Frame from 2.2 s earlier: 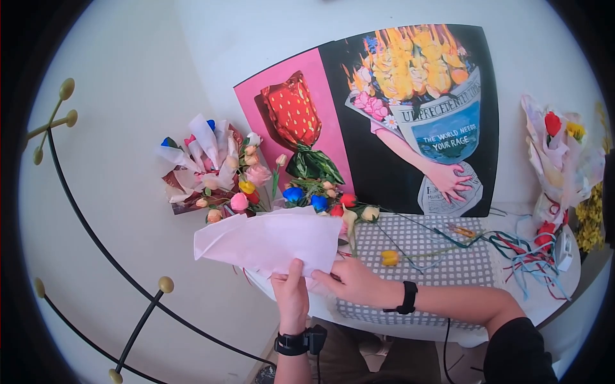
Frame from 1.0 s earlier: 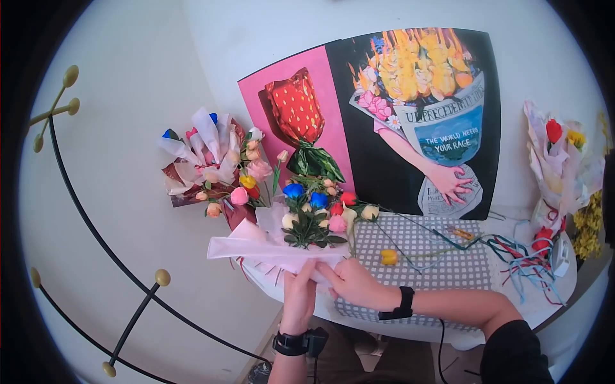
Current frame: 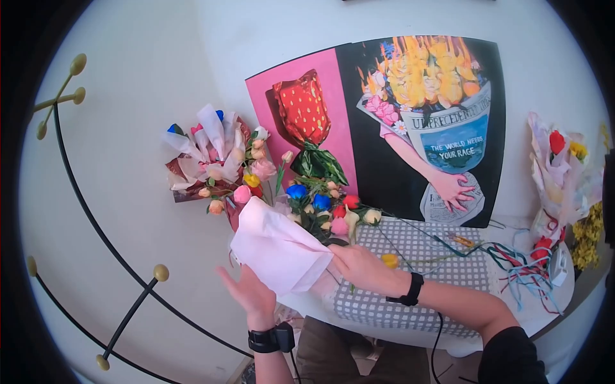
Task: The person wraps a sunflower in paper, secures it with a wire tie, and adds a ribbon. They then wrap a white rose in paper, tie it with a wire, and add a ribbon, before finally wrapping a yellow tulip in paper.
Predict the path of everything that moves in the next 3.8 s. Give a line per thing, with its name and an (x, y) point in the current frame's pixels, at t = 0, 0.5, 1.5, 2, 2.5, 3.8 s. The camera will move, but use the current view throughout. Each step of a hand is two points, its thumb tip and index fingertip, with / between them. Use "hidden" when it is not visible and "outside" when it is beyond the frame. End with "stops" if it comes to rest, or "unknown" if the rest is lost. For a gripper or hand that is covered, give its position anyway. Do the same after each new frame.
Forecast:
pale pink wrapping paper: (279, 250) (284, 255) (284, 253) (291, 246) (282, 234) (263, 247)
left hand: (228, 260)/(249, 240) (251, 254)/(254, 246) (291, 254)/(291, 245) (282, 253)/(291, 248) (284, 260)/(303, 251) (301, 264)/(309, 261)
right hand: (333, 258)/(330, 255) (347, 252)/(336, 235) (324, 261)/(321, 262) (331, 251)/(336, 258) (333, 254)/(330, 251) (322, 280)/(322, 291)

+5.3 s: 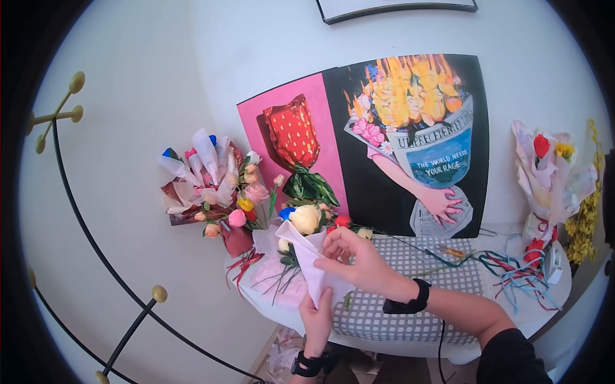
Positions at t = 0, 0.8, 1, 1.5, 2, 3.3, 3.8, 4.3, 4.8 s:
pale pink wrapping paper: (315, 264) (323, 268) (309, 263) (310, 262) (312, 258) (319, 252) (320, 251) (305, 222) (321, 214)
cream-white rose: (306, 220) (298, 215) (278, 213) (285, 206) hidden (318, 199) (318, 199) (315, 183) (312, 166)
left hand: (326, 287)/(328, 282) (318, 291)/(332, 285) (300, 290)/(317, 284) (295, 293)/(315, 286) (291, 291)/(311, 282) (302, 301)/(314, 298) (301, 305)/(314, 305) (316, 296)/(309, 289) (333, 297)/(330, 281)
right hand: (324, 258)/(325, 252) (327, 250)/(326, 247) (324, 277)/(326, 269) (326, 276)/(319, 272) (328, 268)/(327, 266) (327, 256)/(323, 255) (328, 264)/(329, 258) (310, 290)/(310, 277) (319, 267)/(316, 278)

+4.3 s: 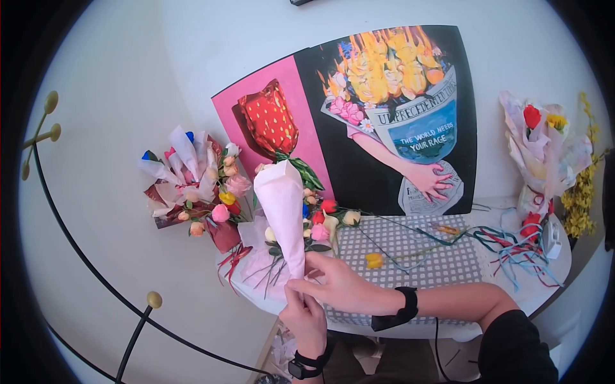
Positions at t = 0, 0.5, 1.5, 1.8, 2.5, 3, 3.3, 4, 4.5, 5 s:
pale pink wrapping paper: (284, 211) (299, 201) (268, 246) (267, 247) (251, 260) (243, 260) (231, 256) (293, 235) (296, 226) (294, 235)
cream-white rose: (290, 169) (285, 152) (235, 228) (235, 234) (220, 252) (210, 256) (227, 242) (278, 199) (281, 193) (277, 201)
left hand: (304, 288)/(296, 281) (320, 288)/(316, 271) (292, 270)/(305, 268) (300, 273)/(305, 264) (289, 277)/(297, 265) (275, 268)/(286, 260) (261, 270)/(271, 260) (312, 274)/(308, 267) (309, 268)/(302, 257) (292, 276)/(306, 267)
right hand: (295, 283)/(295, 269) (302, 257)/(300, 270) (300, 291)/(307, 306) (301, 283)/(309, 294) (301, 290)/(308, 298) (303, 277)/(298, 287) (305, 290)/(301, 303) (296, 276)/(306, 257) (304, 263)/(313, 263) (305, 268)/(316, 264)

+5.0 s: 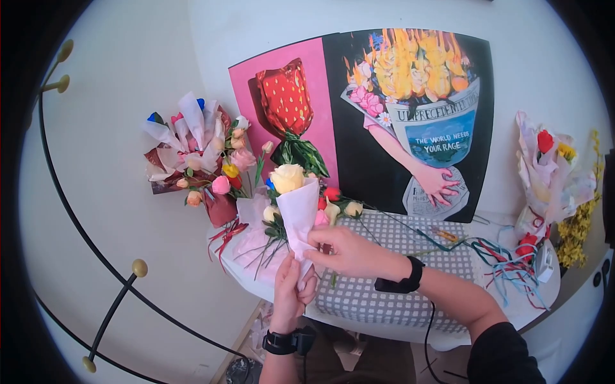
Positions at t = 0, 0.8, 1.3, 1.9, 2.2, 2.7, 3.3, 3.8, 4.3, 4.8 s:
pale pink wrapping paper: (300, 216) (317, 213) (307, 205) (311, 205) (311, 206) (328, 211) (322, 203) (299, 220) (296, 216) (300, 214)
cream-white rose: (287, 179) (303, 176) (296, 160) (314, 160) (319, 162) (351, 172) (318, 162) (287, 150) (283, 150) (281, 153)
left hand: (292, 259)/(307, 251) (316, 262)/(326, 260) (308, 269)/(318, 277) (305, 272)/(310, 276) (304, 273)/(307, 275) (306, 275)/(304, 272) (316, 273)/(322, 271) (283, 275)/(301, 270) (293, 271)/(305, 272) (301, 273)/(304, 286)
right hand: (308, 252)/(320, 249) (308, 243)/(306, 223) (310, 234)/(305, 222) (311, 242)/(327, 245) (311, 241)/(322, 243) (308, 251)/(334, 251) (314, 241)/(329, 245) (315, 238)/(319, 241) (312, 233)/(308, 240) (315, 229)/(301, 230)

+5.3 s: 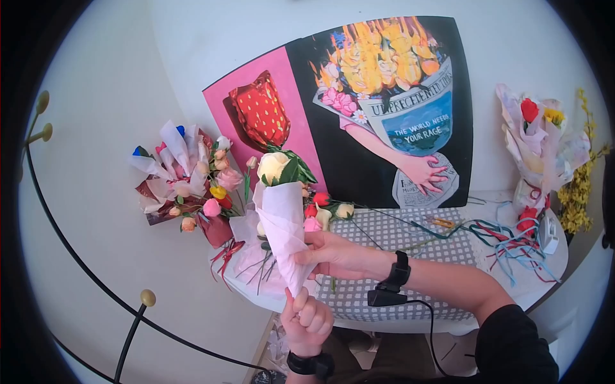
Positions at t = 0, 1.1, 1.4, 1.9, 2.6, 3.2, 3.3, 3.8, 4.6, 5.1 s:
pale pink wrapping paper: (286, 230) (317, 217) (320, 210) (320, 211) (364, 147) (365, 138) (367, 141) (364, 148) (369, 150) (374, 148)
cream-white rose: (275, 169) (310, 163) (314, 163) (308, 168) (367, 105) (363, 105) (367, 111) (369, 122) (372, 122) (377, 120)
left hand: (288, 288)/(296, 311) (323, 302)/(348, 295) (323, 306)/(347, 299) (310, 285)/(331, 260) (358, 187)/(369, 186) (373, 167)/(365, 155) (374, 171)/(365, 159) (357, 172)/(358, 173) (348, 171)/(353, 172) (351, 172)/(353, 160)
right hand: (296, 253)/(282, 251) (331, 265)/(298, 245) (330, 255)/(300, 235) (329, 251)/(302, 236) (368, 176)/(339, 172) (369, 155)/(361, 146) (367, 158)/(363, 152) (357, 168)/(357, 154) (363, 165)/(363, 156) (368, 165)/(359, 160)

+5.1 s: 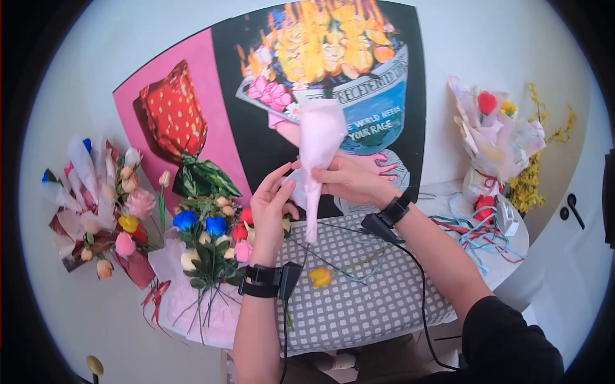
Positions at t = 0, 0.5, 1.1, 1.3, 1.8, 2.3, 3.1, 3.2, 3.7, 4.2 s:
pale pink wrapping paper: (318, 149) (309, 155) (300, 159) (301, 157) (301, 159) (304, 149) (293, 157) (290, 154) (290, 154) (301, 162)
cream-white rose: (322, 112) (305, 118) (292, 123) (293, 123) (295, 126) (299, 117) (293, 122) (290, 122) (290, 122) (300, 130)
left hand: (290, 181)/(290, 166) (296, 182)/(295, 170) (300, 188)/(293, 173) (297, 187)/(290, 174) (298, 187)/(288, 174) (295, 184)/(298, 172) (290, 184)/(293, 179) (289, 183)/(295, 177) (288, 180)/(296, 176) (298, 184)/(301, 182)
right hand: (313, 170)/(299, 165) (307, 180)/(290, 161) (298, 193)/(291, 169) (297, 187)/(295, 176) (305, 184)/(300, 171) (306, 175)/(300, 157) (295, 183)/(294, 172) (298, 180)/(297, 172) (298, 181)/(295, 176) (326, 157)/(335, 142)

